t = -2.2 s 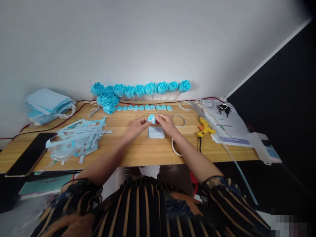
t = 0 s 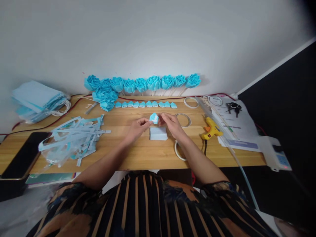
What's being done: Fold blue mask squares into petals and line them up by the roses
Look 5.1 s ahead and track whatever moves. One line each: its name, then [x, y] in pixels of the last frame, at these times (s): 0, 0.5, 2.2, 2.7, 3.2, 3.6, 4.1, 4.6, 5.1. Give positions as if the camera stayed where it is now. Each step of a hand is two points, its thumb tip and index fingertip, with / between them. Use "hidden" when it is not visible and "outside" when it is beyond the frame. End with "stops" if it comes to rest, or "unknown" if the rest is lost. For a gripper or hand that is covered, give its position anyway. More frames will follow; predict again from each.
folded blue petal: [154, 118] [151, 117] [180, 105] stops
white-handled scissors: [178, 148] [178, 148] [178, 148] [182, 144] [196, 143] [196, 139] [193, 137] stops
thin white tape roll: [183, 120] [183, 120] [183, 120] [183, 120] [186, 119] [189, 116] [180, 127] [180, 121] [179, 124]
right hand: [161, 114]/[157, 119] [154, 121]/[156, 121] [182, 133]/[179, 128] [182, 150]/[177, 142] [189, 146]/[184, 136] [197, 133]/[193, 125] [192, 123]/[179, 126] [181, 127]/[178, 126] [161, 129]/[161, 127]

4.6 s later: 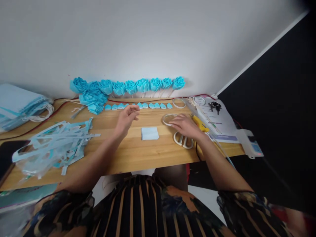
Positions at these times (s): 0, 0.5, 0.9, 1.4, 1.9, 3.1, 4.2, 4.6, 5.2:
pale blue mask square: [150, 133] [150, 133] [149, 132] [146, 130] [139, 117] [144, 115] [143, 117] [144, 119] [144, 114]
left hand: [138, 113]/[139, 111] [136, 122]/[139, 123] [139, 123]/[142, 123] [145, 121]/[147, 122] [141, 115]/[141, 117] [143, 117]/[144, 116] [143, 120]/[143, 112] [144, 121]/[143, 109] [144, 117]/[142, 122]
right hand: [171, 125]/[168, 125] [153, 128]/[152, 127] [150, 129]/[152, 130] [152, 125]/[151, 127] [154, 113]/[150, 109] [149, 116]/[150, 118] [147, 120]/[150, 122] [147, 121]/[147, 119] [146, 120]/[146, 118]

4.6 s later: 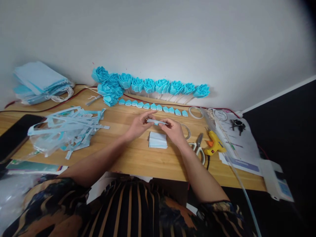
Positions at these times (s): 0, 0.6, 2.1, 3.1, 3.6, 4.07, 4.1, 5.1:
white-handled scissors: [197, 147] [197, 147] [197, 147] [197, 147] [197, 147] [194, 151] [194, 151] [191, 153]
thin white tape roll: [184, 131] [184, 131] [184, 131] [183, 134] [171, 144] [170, 130] [169, 129] [166, 125]
pale blue mask square: [156, 122] [157, 117] [156, 117] [151, 123] hidden hidden hidden [150, 124]
left hand: [155, 123]/[157, 111] [157, 120]/[153, 125] [154, 119]/[152, 124] [148, 122]/[144, 124] [161, 131]/[166, 133] [161, 127]/[161, 131] stops
right hand: [159, 125]/[158, 123] [158, 123]/[158, 121] [164, 119]/[162, 114] [182, 138]/[180, 135] [184, 146]/[180, 145] [196, 147]/[200, 146] [195, 149]/[200, 148] [198, 167]/[186, 146]

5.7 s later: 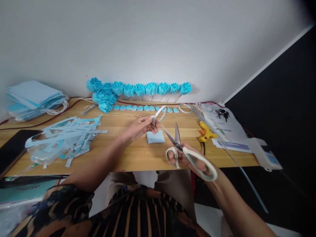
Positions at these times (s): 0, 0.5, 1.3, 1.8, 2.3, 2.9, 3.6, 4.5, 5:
white-handled scissors: [181, 149] [173, 142] [169, 135] [172, 133] [162, 154] [175, 140] [172, 135] [169, 149] [177, 145]
thin white tape roll: [159, 115] [160, 113] [165, 117] [166, 118] [162, 115] [162, 116] [164, 118] [160, 115] [161, 119]
left hand: [154, 118]/[158, 125] [151, 119]/[158, 124] [158, 127]/[160, 128] [159, 129]/[162, 129] [155, 118]/[155, 123] [155, 119]/[156, 126] [157, 123]/[157, 129] [153, 118]/[153, 125] [152, 116]/[149, 129]
right hand: [204, 165]/[172, 146] [181, 146]/[165, 141] [177, 138]/[162, 135] [178, 133]/[165, 134] [162, 167]/[155, 151] [178, 145]/[168, 141] [175, 136]/[166, 136] [169, 163]/[163, 149] [180, 154]/[171, 147]

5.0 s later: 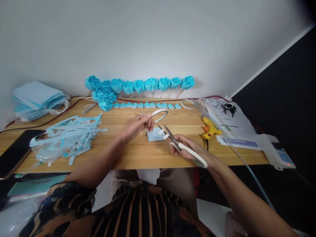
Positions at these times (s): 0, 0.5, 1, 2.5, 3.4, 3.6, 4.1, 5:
white-handled scissors: [177, 144] [173, 140] [171, 136] [172, 133] [175, 140] [175, 139] [173, 136] [180, 135]
left hand: [151, 113]/[148, 127] [151, 119]/[155, 126] [152, 122]/[157, 126] [154, 123]/[158, 126] [153, 114]/[152, 127] [154, 115]/[152, 128] [156, 119]/[155, 130] [155, 121]/[158, 130]
right hand: [179, 152]/[171, 145] [177, 146]/[166, 142] [174, 141]/[163, 139] [176, 134]/[163, 136] [179, 145]/[164, 143] [179, 142]/[166, 142] [175, 139]/[164, 140] [177, 137]/[166, 140]

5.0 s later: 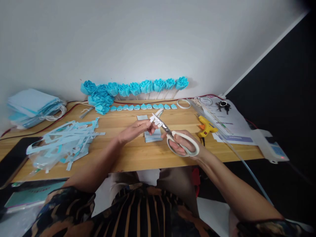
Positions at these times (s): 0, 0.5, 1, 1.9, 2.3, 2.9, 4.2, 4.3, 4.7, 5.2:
white-handled scissors: [172, 134] [162, 147] [228, 152] [175, 132] stops
thin white tape roll: [157, 117] [156, 118] [171, 120] [186, 114] stops
left hand: [151, 123]/[154, 131] [149, 118]/[148, 130] [172, 124]/[168, 129] [140, 117]/[143, 113] [135, 116]/[138, 115] [144, 123]/[143, 126] [139, 116]/[144, 117] [142, 119]/[143, 115] [142, 122]/[142, 115] [141, 117]/[140, 124]
right hand: [172, 137]/[161, 140] [157, 157]/[153, 148] [243, 173]/[214, 151] [181, 129]/[179, 126] [147, 120]/[147, 120] [145, 119]/[142, 111] [147, 118]/[147, 118] [147, 118]/[147, 116] [145, 121]/[144, 113] [145, 120]/[145, 119]

